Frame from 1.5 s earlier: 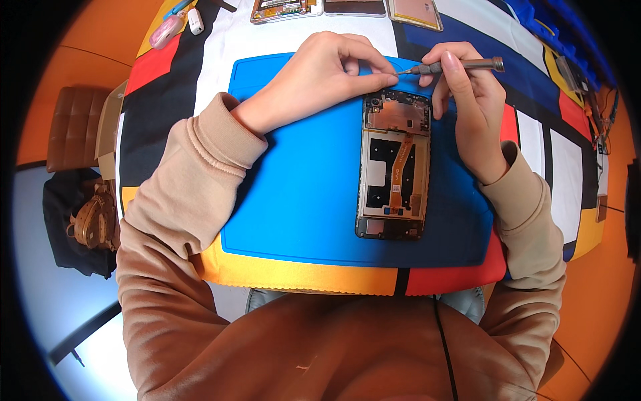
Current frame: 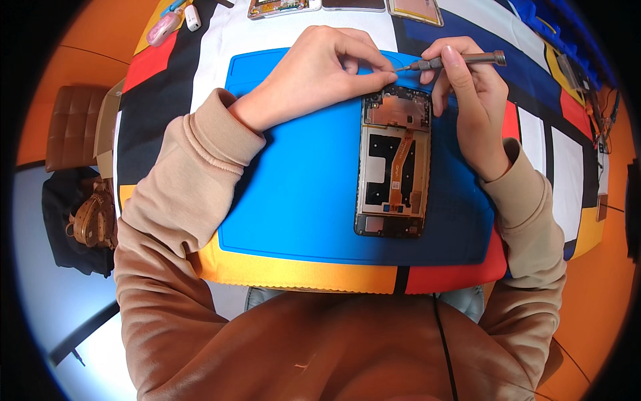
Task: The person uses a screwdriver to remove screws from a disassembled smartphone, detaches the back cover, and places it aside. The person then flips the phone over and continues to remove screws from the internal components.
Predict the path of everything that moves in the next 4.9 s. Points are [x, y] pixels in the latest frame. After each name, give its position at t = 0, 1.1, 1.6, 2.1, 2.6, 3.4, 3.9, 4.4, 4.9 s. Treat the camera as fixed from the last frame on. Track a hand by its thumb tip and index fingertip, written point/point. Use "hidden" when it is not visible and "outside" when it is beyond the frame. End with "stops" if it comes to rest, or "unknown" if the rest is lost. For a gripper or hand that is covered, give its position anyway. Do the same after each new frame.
gray precision screwdriver: [451, 61] [454, 60] [453, 59] [445, 53] [409, 44] [390, 36] [384, 39] stops
left hand: [384, 79]/[388, 76] [382, 77]/[386, 72] [385, 76]/[390, 71] [377, 38]/[390, 55] [378, 40]/[381, 62] [377, 41]/[380, 60] [368, 41]/[378, 58] [356, 35]/[370, 57] [365, 36]/[378, 54]
right hand: [453, 54]/[425, 56] [456, 52]/[429, 53] [455, 51]/[429, 51] [440, 42]/[422, 59] [391, 42]/[384, 54] [374, 45]/outside [381, 40]/[375, 17] [374, 35]/[374, 16] [382, 42]/[388, 25]

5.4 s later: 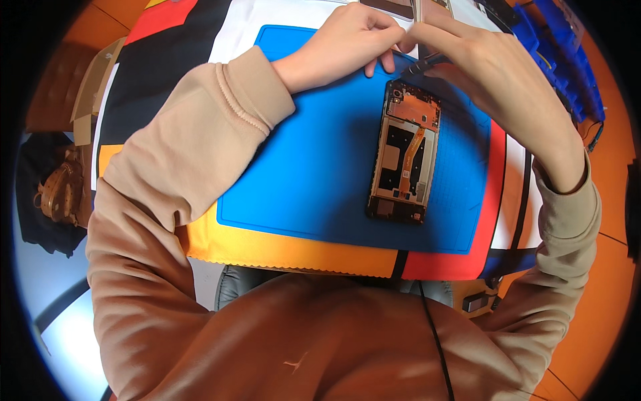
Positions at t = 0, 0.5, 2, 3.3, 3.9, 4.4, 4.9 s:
gray precision screwdriver: [429, 62] [429, 56] [416, 34] [388, 28] [388, 22] [386, 26] [387, 20]
left hand: [400, 35]/[401, 56] [404, 37]/[408, 54] [413, 71]/[408, 69] [408, 47]/[402, 61] [406, 50]/[399, 63] [403, 54]/[397, 70] [407, 42]/[395, 64]
right hand: [433, 67]/[419, 53] [419, 69]/[419, 47] [439, 27]/[451, 13] [512, 153]/[518, 98] [536, 186]/[542, 123] [539, 210]/[548, 146] unknown

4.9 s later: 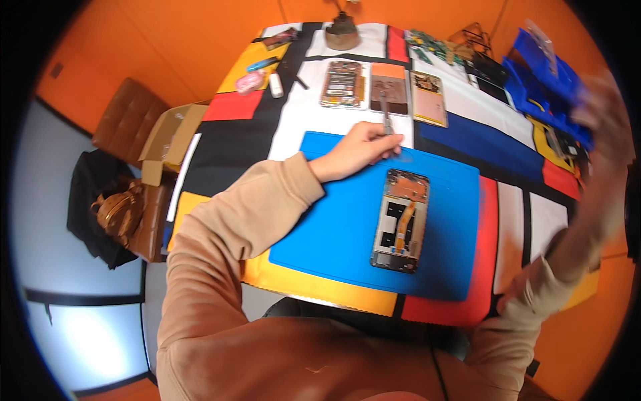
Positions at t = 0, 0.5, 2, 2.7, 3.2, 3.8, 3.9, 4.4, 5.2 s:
silver battery with yellow edges: [430, 105] [430, 105] [452, 136] [399, 227] [400, 226] [400, 226] [400, 226] [400, 226] hidden
rose-gold phone back cover: [429, 95] [429, 95] [429, 95] [429, 95] [434, 121] [475, 220] [464, 233] [453, 237] [401, 213]

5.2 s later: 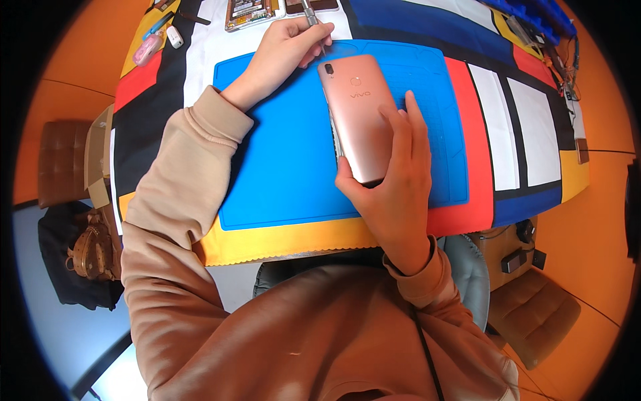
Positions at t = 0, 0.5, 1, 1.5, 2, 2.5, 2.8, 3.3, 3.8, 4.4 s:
gray precision screwdriver: [311, 15] [322, 24] [362, 39] [372, 56] [374, 58] [361, 43] [352, 29] [338, 13] [343, 12] outside
rose-gold phone back cover: [361, 116] [361, 125] [364, 127] [366, 129] [365, 96] [362, 150] [362, 153] [376, 130] [383, 127] [379, 24]
left hand: [333, 26]/[329, 46] [344, 41]/[339, 53] [353, 67]/[335, 63] [354, 69]/[334, 65] [353, 69]/[333, 68] [336, 32]/[325, 51] [319, 17]/[319, 41] [302, 7]/[306, 36] [307, 6]/[312, 32] outside/[298, 17]
right hand: [348, 160]/[385, 109] [339, 189]/[391, 128] [392, 193]/[387, 145] [396, 154]/[383, 135] [325, 168]/[294, 134] [332, 131]/[311, 84] [330, 140]/[315, 91] [338, 173]/[352, 153] [340, 172]/[362, 149] outside

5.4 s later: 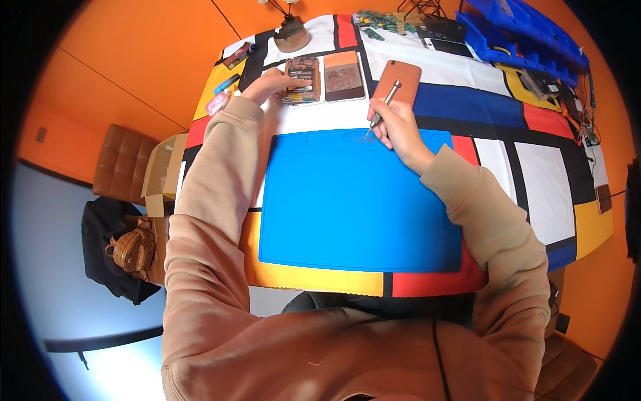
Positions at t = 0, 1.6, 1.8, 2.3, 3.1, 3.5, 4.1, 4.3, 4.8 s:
gray precision screwdriver: [382, 110] [394, 113] [396, 118] [396, 119] [396, 124] [395, 121] [394, 113] [395, 114] [446, 100]
white opened smartphone with black battery: [301, 80] [361, 206] stops
left hand: [309, 85]/[290, 90] [317, 151]/[318, 134] [316, 155]/[317, 137] [316, 156]/[310, 137] [310, 143]/[292, 145] [276, 148]/[284, 151] [278, 140]/[284, 145] stops
right hand: [373, 99]/[369, 119] [382, 103]/[378, 126] [385, 108]/[380, 130] [386, 109]/[379, 131] [386, 113]/[380, 135] [383, 115]/[379, 133] [386, 101]/[381, 124] [387, 102]/[383, 125] [440, 87]/[427, 101]

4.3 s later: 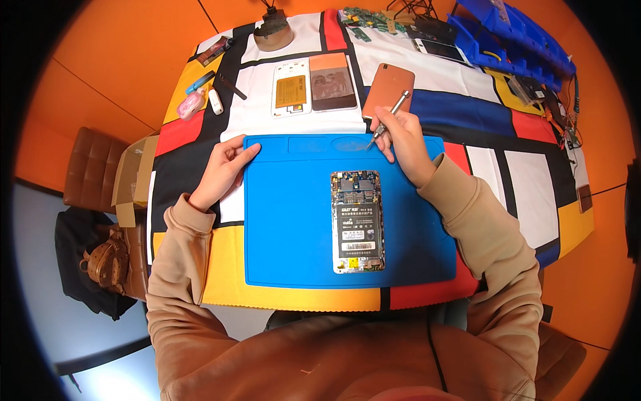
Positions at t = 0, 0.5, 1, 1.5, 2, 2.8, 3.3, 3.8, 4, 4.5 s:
gray precision screwdriver: [387, 119] [443, 108] [469, 109] [442, 128] [451, 122] [453, 118] [437, 113] [416, 127] [408, 134] [422, 121]
left hand: [258, 146]/[264, 152] [255, 148]/[265, 150] [251, 162]/[257, 164] [260, 200]/[268, 192] [251, 186]/[267, 169] [249, 175]/[262, 165] [255, 169]/[258, 168] [251, 155]/[247, 155] [237, 142]/[233, 138] [223, 138]/[209, 121]
right hand: [380, 107]/[373, 131] [438, 93]/[422, 107] [456, 92]/[438, 97] [430, 153]/[444, 136] [442, 139]/[449, 122] [439, 135]/[446, 119] [417, 128]/[427, 117] [402, 147]/[397, 128] [399, 148]/[397, 133] [410, 128]/[417, 122]

